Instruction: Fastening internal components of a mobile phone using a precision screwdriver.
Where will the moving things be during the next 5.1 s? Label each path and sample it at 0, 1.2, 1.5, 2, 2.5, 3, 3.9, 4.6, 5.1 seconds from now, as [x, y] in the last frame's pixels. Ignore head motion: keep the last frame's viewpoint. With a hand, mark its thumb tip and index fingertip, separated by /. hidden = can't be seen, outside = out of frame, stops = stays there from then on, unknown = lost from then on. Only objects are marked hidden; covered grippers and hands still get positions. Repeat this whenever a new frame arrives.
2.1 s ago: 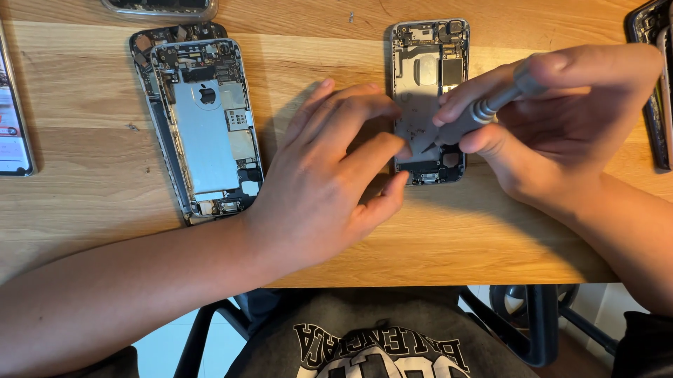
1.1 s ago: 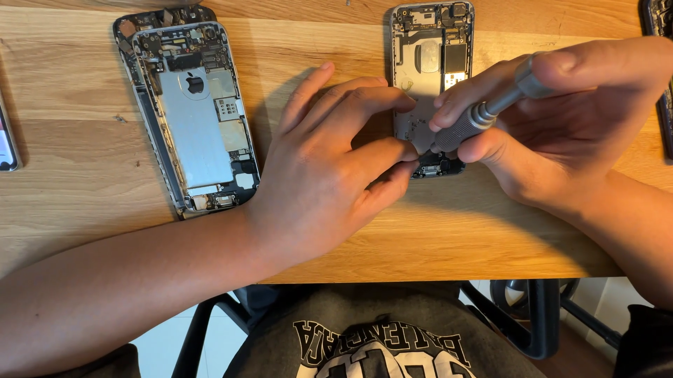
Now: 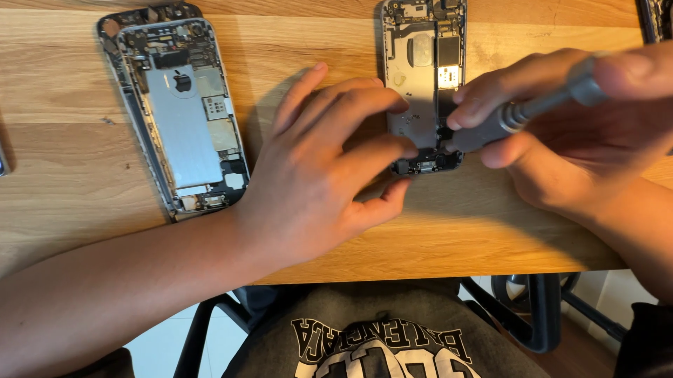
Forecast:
silver precision screwdriver: [513, 116] [488, 160] [483, 169] [484, 177] [486, 182] [484, 187] [473, 73] [531, 75] [523, 86]
left hand: [406, 181]/[408, 151] [397, 170]/[404, 173] [404, 175]/[395, 180] [404, 175]/[397, 178] [401, 171]/[400, 177] [401, 169]/[398, 182] [393, 172]/[401, 176] [419, 152]/[410, 146] [418, 148]/[417, 144]
right hand: [494, 133]/[603, 58] [518, 181]/[483, 158] [489, 192]/[493, 174] [508, 210]/[511, 179] [510, 212]/[539, 205] [495, 225]/[476, 185] [453, 103]/[521, 28] [509, 116]/[652, 13] [499, 122]/[642, 25]

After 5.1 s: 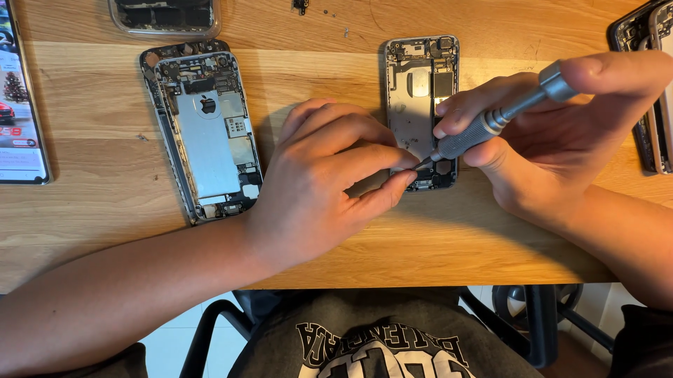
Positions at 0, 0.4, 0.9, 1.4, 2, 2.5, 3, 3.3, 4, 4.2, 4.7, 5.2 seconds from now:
silver precision screwdriver: [494, 120] [486, 143] [503, 147] [502, 148] [452, 171] [448, 169] [446, 171] [440, 182] [443, 192] [439, 195] [445, 193] [482, 112]
left hand: [412, 166]/[411, 163] [410, 169]/[411, 167] [414, 171]/[411, 168] [415, 179]/[415, 161] [395, 200]/[393, 162] [394, 195]/[396, 164] [393, 194]/[387, 171] [394, 196]/[389, 168] [392, 190]/[390, 171] [393, 191]/[378, 176] [394, 192]/[391, 169] [393, 188]/[394, 171]
right hand: [478, 147]/[576, 81] [469, 172]/[567, 107] [488, 169]/[596, 119] [485, 169]/[587, 125] [464, 197]/[482, 169] [463, 194]/[479, 166] [463, 192]/[463, 170] [442, 214]/[461, 198] [462, 234]/[443, 200] [466, 227]/[456, 217] [464, 230]/[439, 179] [478, 130]/[534, 79]

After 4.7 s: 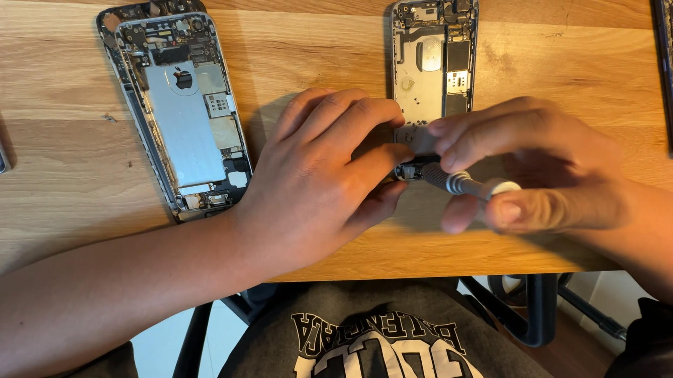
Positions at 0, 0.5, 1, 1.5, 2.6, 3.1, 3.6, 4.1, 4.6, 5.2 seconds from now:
silver precision screwdriver: [461, 183] [510, 87] [496, 92] [510, 106] [518, 110] [515, 111] [541, 134] [533, 129] [520, 119] [508, 132]
left hand: [401, 181]/[398, 156] [400, 177]/[401, 158] [406, 161]/[399, 148] [427, 142]/[410, 127] [432, 134]/[419, 129] [434, 135]/[420, 130] [426, 169]/[416, 158] [418, 184]/[429, 168] [416, 205]/[441, 163] [417, 202]/[443, 165]
right hand: [482, 225]/[453, 167] [500, 110]/[584, 43] [486, 114]/[563, 53] [483, 125]/[593, 72] [487, 131]/[606, 82] [488, 134]/[596, 81] [524, 139]/[641, 133] [520, 148]/[611, 115] [513, 135]/[596, 97] [496, 149]/[551, 140]

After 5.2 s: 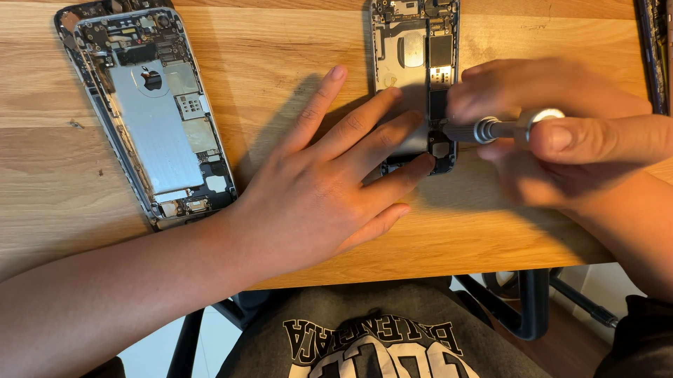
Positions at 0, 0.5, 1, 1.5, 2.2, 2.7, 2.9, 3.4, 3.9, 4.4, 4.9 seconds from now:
silver precision screwdriver: [490, 129] [490, 128] [488, 144] [489, 130] [459, 137] [488, 165] [487, 167] [489, 166] [493, 165] [438, 175] [434, 174]
left hand: [403, 203]/[427, 165] [403, 203]/[423, 164] [404, 202]/[424, 165] [387, 159]/[384, 172] [366, 143]/[372, 148] [408, 165]/[385, 153] [404, 158]/[383, 154] [404, 154]/[386, 156] [400, 191]/[386, 143] [378, 193]/[371, 154] [377, 191]/[364, 161]
right hand: [480, 146]/[533, 137] [483, 170]/[538, 136] [484, 148]/[529, 159] [498, 159]/[547, 134] [464, 158]/[496, 144] [485, 191]/[549, 190] [507, 208]/[502, 163] [484, 189]/[577, 189] [472, 178]/[584, 175] [458, 197]/[472, 193] [458, 198]/[459, 193]

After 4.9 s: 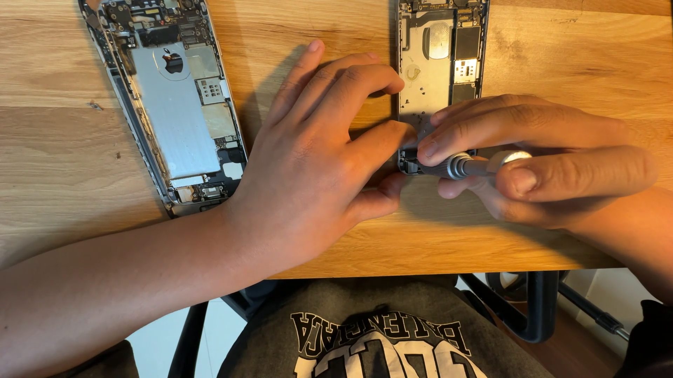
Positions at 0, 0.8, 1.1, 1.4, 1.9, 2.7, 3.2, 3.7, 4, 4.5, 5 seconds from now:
silver precision screwdriver: [462, 165] [452, 184] [454, 181] [451, 195] [486, 156] [480, 64] [511, 77] [495, 107] [500, 106] stops
left hand: [397, 182]/[387, 151] [392, 182]/[388, 145] [392, 179]/[389, 146] [390, 177]/[386, 147] [398, 181]/[395, 137] [386, 138]/[379, 141] [399, 136]/[399, 114] [402, 144]/[400, 138] [404, 139]/[400, 144] [404, 139]/[402, 145] [408, 139]/[406, 141]
right hand: [484, 192]/[491, 184] [461, 226]/[470, 201] [482, 221]/[504, 195] [478, 249]/[438, 184] [497, 182]/[524, 168] [454, 81]/[540, 8] [487, 101]/[610, 1] [470, 146]/[605, 64] [465, 141]/[607, 53] [470, 140]/[623, 44] [470, 142]/[610, 57]

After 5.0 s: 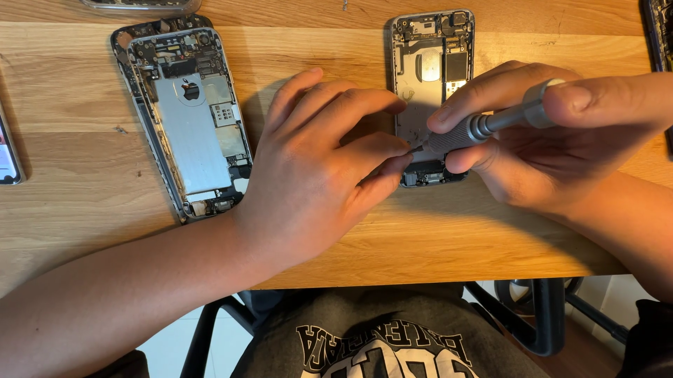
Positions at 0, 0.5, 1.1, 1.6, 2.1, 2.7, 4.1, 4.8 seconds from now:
silver precision screwdriver: [481, 127] [489, 145] [482, 165] [479, 165] [466, 191] [472, 192] [472, 109] [525, 126]
left hand: [403, 155]/[401, 157] [400, 202]/[400, 150] [403, 186]/[390, 174] [402, 182]/[388, 174] [399, 179]/[395, 161] [399, 174]/[390, 164] [397, 182]/[402, 165] [432, 170]/[409, 148]
right hand: [458, 157]/[564, 88] [484, 171]/[569, 114] [497, 199]/[525, 156] [496, 195]/[525, 156] [477, 207]/[479, 206] [503, 217]/[482, 203] [462, 135]/[500, 99] [485, 142]/[519, 100]

